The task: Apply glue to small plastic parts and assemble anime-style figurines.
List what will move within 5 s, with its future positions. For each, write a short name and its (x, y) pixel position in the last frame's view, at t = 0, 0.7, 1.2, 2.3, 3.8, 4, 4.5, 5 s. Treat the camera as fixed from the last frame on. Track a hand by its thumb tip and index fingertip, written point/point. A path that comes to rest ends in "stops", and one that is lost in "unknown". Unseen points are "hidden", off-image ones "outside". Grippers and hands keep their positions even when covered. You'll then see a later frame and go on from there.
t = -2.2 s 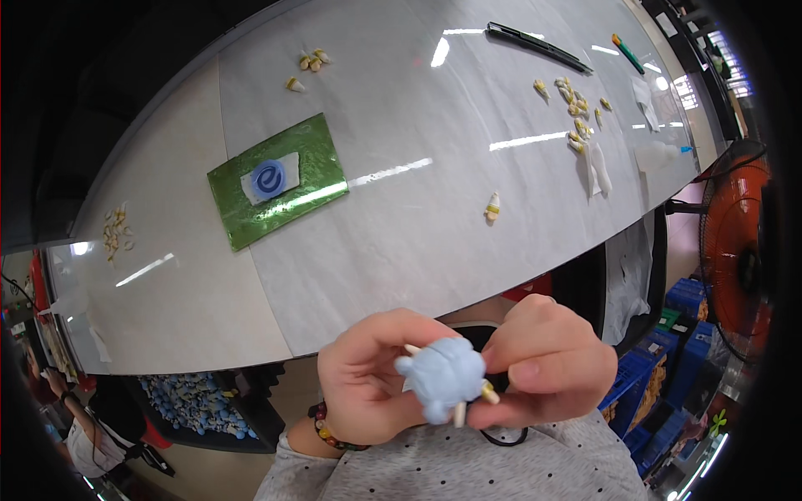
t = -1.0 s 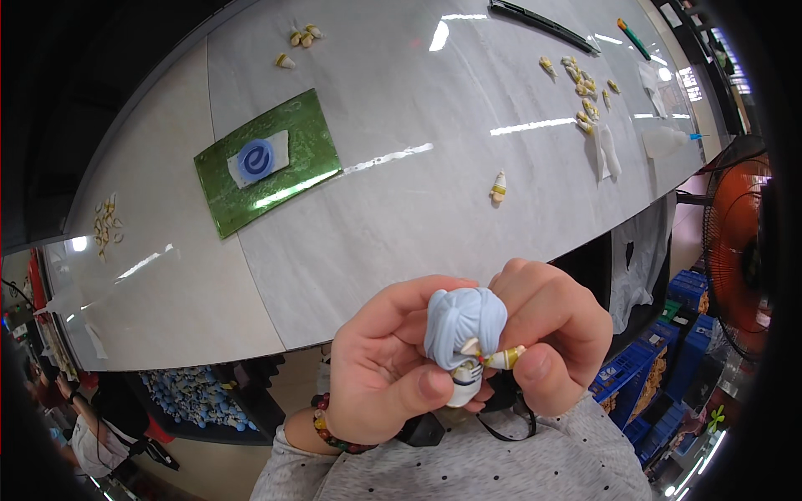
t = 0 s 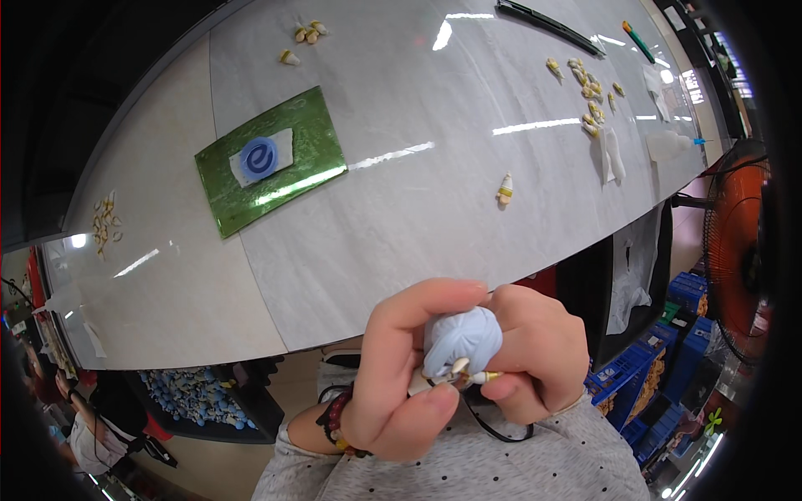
blue-haired elf figurine: (460, 348) (464, 334) (461, 337) (438, 329) (440, 336) (427, 332) (415, 323) (422, 313)
small white and gold figurine arm: (484, 377) (490, 357) (493, 347) (538, 195) stops
glue bottle with blue nozzle: (670, 147) (670, 147) (670, 147) (670, 147) (672, 148) (687, 175) (633, 326) (588, 412)
left hand: (463, 408)/(437, 276) (446, 359)/(443, 269) (445, 360)/(441, 276) (432, 393)/(421, 256) (454, 366)/(447, 274) (447, 349)/(437, 272) (432, 324)/(425, 274) (430, 301)/(434, 267)
right hand: (459, 391)/(468, 357) (522, 347)/(485, 358) (530, 320)/(489, 348) (465, 373)/(500, 319) (664, 147)/(666, 141) (689, 167)/(679, 153) (660, 356)/(634, 282) (550, 478)/(575, 391)

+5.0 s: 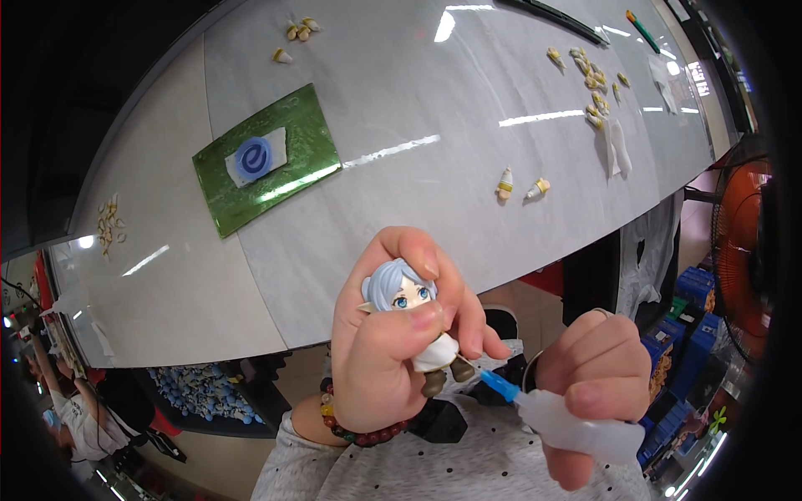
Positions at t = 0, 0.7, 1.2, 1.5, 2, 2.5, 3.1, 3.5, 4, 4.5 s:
blue-haired elf figurine: (414, 313) (419, 323) (422, 321) (451, 326) (509, 338) (513, 353) (524, 353) (535, 358) stops
glue bottle with blue nozzle: (576, 426) (563, 434) (688, 180) (673, 140) (683, 140) stops
left hand: (421, 302)/(428, 266) (429, 317)/(433, 273) (445, 336)/(441, 268) (454, 352)/(467, 276) (516, 384)/(486, 230) (543, 408)/(501, 242) (533, 398)/(510, 241) (541, 404)/(529, 257) (535, 406)/(540, 266) (532, 386)/(522, 263)
right hand: (543, 483)/(571, 396) (525, 492)/(556, 395) (702, 185)/(706, 169) (667, 143)/(681, 136) (516, 414)/(538, 331) (516, 409)/(540, 349) (548, 399)/(558, 359) (549, 366)/(565, 352) (539, 370)/(563, 359) (553, 389)/(579, 347)

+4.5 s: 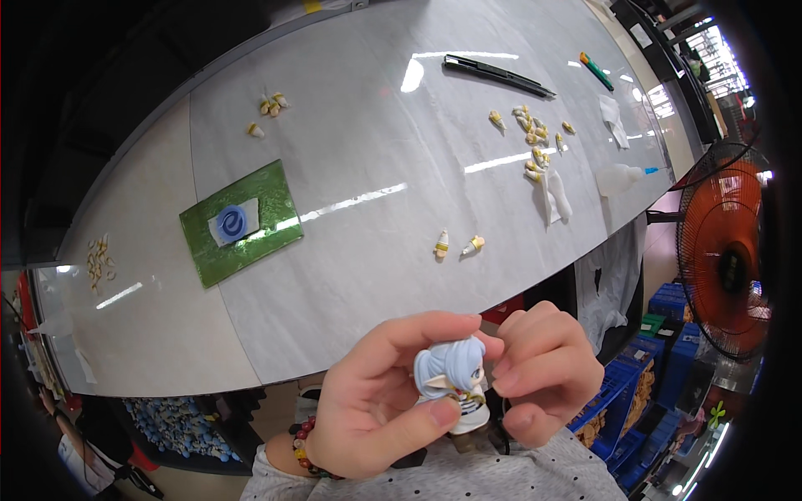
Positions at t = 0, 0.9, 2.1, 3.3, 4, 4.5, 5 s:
blue-haired elf figurine: (456, 387) (438, 392) (458, 391) (401, 369) (378, 373) (347, 386) (258, 407)
small white and gold figurine arm: (474, 244) (474, 244) (474, 244) (474, 244) (492, 248) (410, 344) hidden
left hand: (455, 408)/(448, 311) (446, 423)/(421, 329) (480, 433)/(435, 314) (391, 393)/(388, 282) (359, 406)/(393, 313) (338, 426)/(370, 343) (232, 439)/(305, 399)
right hand: (487, 412)/(504, 377) (414, 441)/(473, 392) (454, 459)/(488, 380) (492, 375)/(539, 327) (502, 259)/(502, 246) (463, 345)/(457, 323) (271, 223)/(256, 212)

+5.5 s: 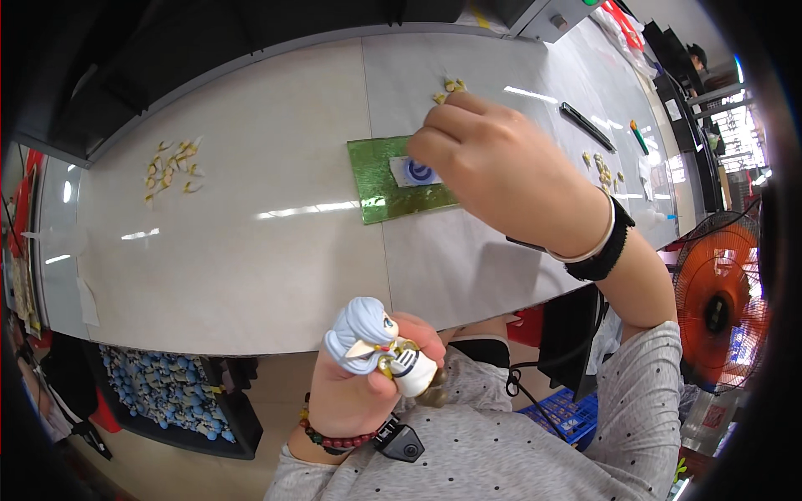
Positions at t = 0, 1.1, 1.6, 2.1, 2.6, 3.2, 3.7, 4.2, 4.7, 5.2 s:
blue-haired elf figurine: (381, 349) (481, 385) (500, 406) (507, 412) (517, 343) (524, 363) (544, 360) (547, 341) stops
small white and gold figurine arm: hidden (557, 332) (572, 342) (586, 340) (565, 346) (585, 355) (600, 351) (599, 328) stops
left hand: (357, 385)/(402, 335) (504, 367)/(504, 326) (512, 388)/(518, 351) (522, 389)/(533, 356) (514, 389)/(511, 298) (510, 401)/(524, 331) (535, 406)/(558, 321) (558, 365)/(520, 290) stops
right hand: (448, 166)/(447, 159) (525, 349)/(552, 343) (526, 370)/(556, 364) (530, 376)/(562, 370) (537, 358)/(551, 331) (553, 377)/(558, 364) (556, 387)/(569, 362) (564, 371)/(574, 356) (567, 371)/(571, 359) (567, 375)/(568, 360)

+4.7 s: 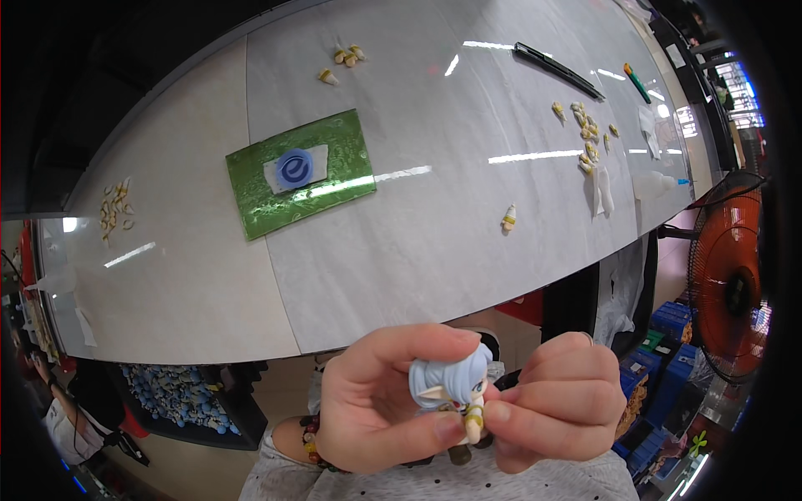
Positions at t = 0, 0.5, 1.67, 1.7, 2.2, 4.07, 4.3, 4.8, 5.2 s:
blue-haired elf figurine: (452, 391) (453, 386) (509, 313) (501, 313) (499, 319) (458, 336) (469, 333) (485, 344) (447, 360)
small white and gold figurine arm: (472, 422) (470, 419) (537, 328) (530, 328) (526, 332) (486, 355) (496, 355) (482, 379) (471, 398)
left hand: (455, 429)/(422, 317) (453, 425)/(424, 314) (513, 347)/(526, 230) (509, 346)/(522, 231) (506, 351)/(515, 232) (465, 375)/(468, 247) (476, 367)/(480, 243) (476, 372)/(470, 271) (439, 371)/(422, 284)
right hand: (483, 425)/(486, 414) (480, 431)/(486, 411) (558, 356)/(543, 325) (557, 355)/(541, 325) (556, 366)/(536, 328) (525, 409)/(497, 330) (532, 411)/(507, 328) (519, 385)/(512, 366) (512, 411)/(510, 393)

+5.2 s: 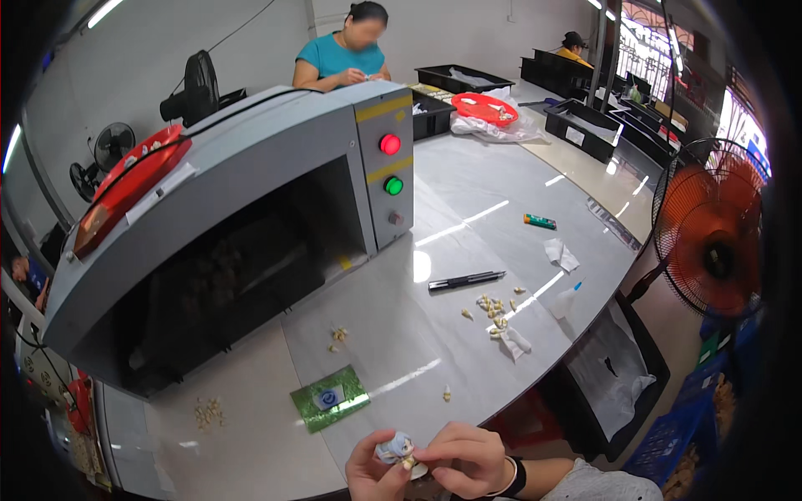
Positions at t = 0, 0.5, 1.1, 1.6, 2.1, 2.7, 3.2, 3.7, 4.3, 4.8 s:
blue-haired elf figurine: (401, 453) (415, 454) (425, 456) (396, 445) (392, 452) (406, 456) (408, 457) (407, 456) (406, 472) (406, 470)
small white and gold figurine arm: (409, 462) (426, 464) (443, 465) (411, 451) (413, 451) (427, 455) (428, 455) (427, 461) (430, 474) (428, 472)
small white and gold figurine arm: (446, 395) (446, 395) (446, 395) (446, 395) (453, 383) (447, 425) (430, 390) stops
left hand: (408, 464)/(388, 429) (419, 471)/(401, 428) (422, 486)/(407, 426) (388, 464)/(380, 415) (392, 467)/(395, 427) (396, 462)/(413, 435) (402, 465)/(400, 429) (419, 472)/(396, 432) (414, 475)/(408, 452) (410, 474)/(407, 453)
right hand: (441, 469)/(424, 456) (450, 465)/(433, 449) (457, 467)/(443, 455) (456, 394)/(456, 372) (455, 389)/(455, 379) (453, 422)/(448, 413) (461, 399)/(456, 388) (423, 467)/(426, 450) (422, 480)/(426, 464) (420, 480)/(424, 464)

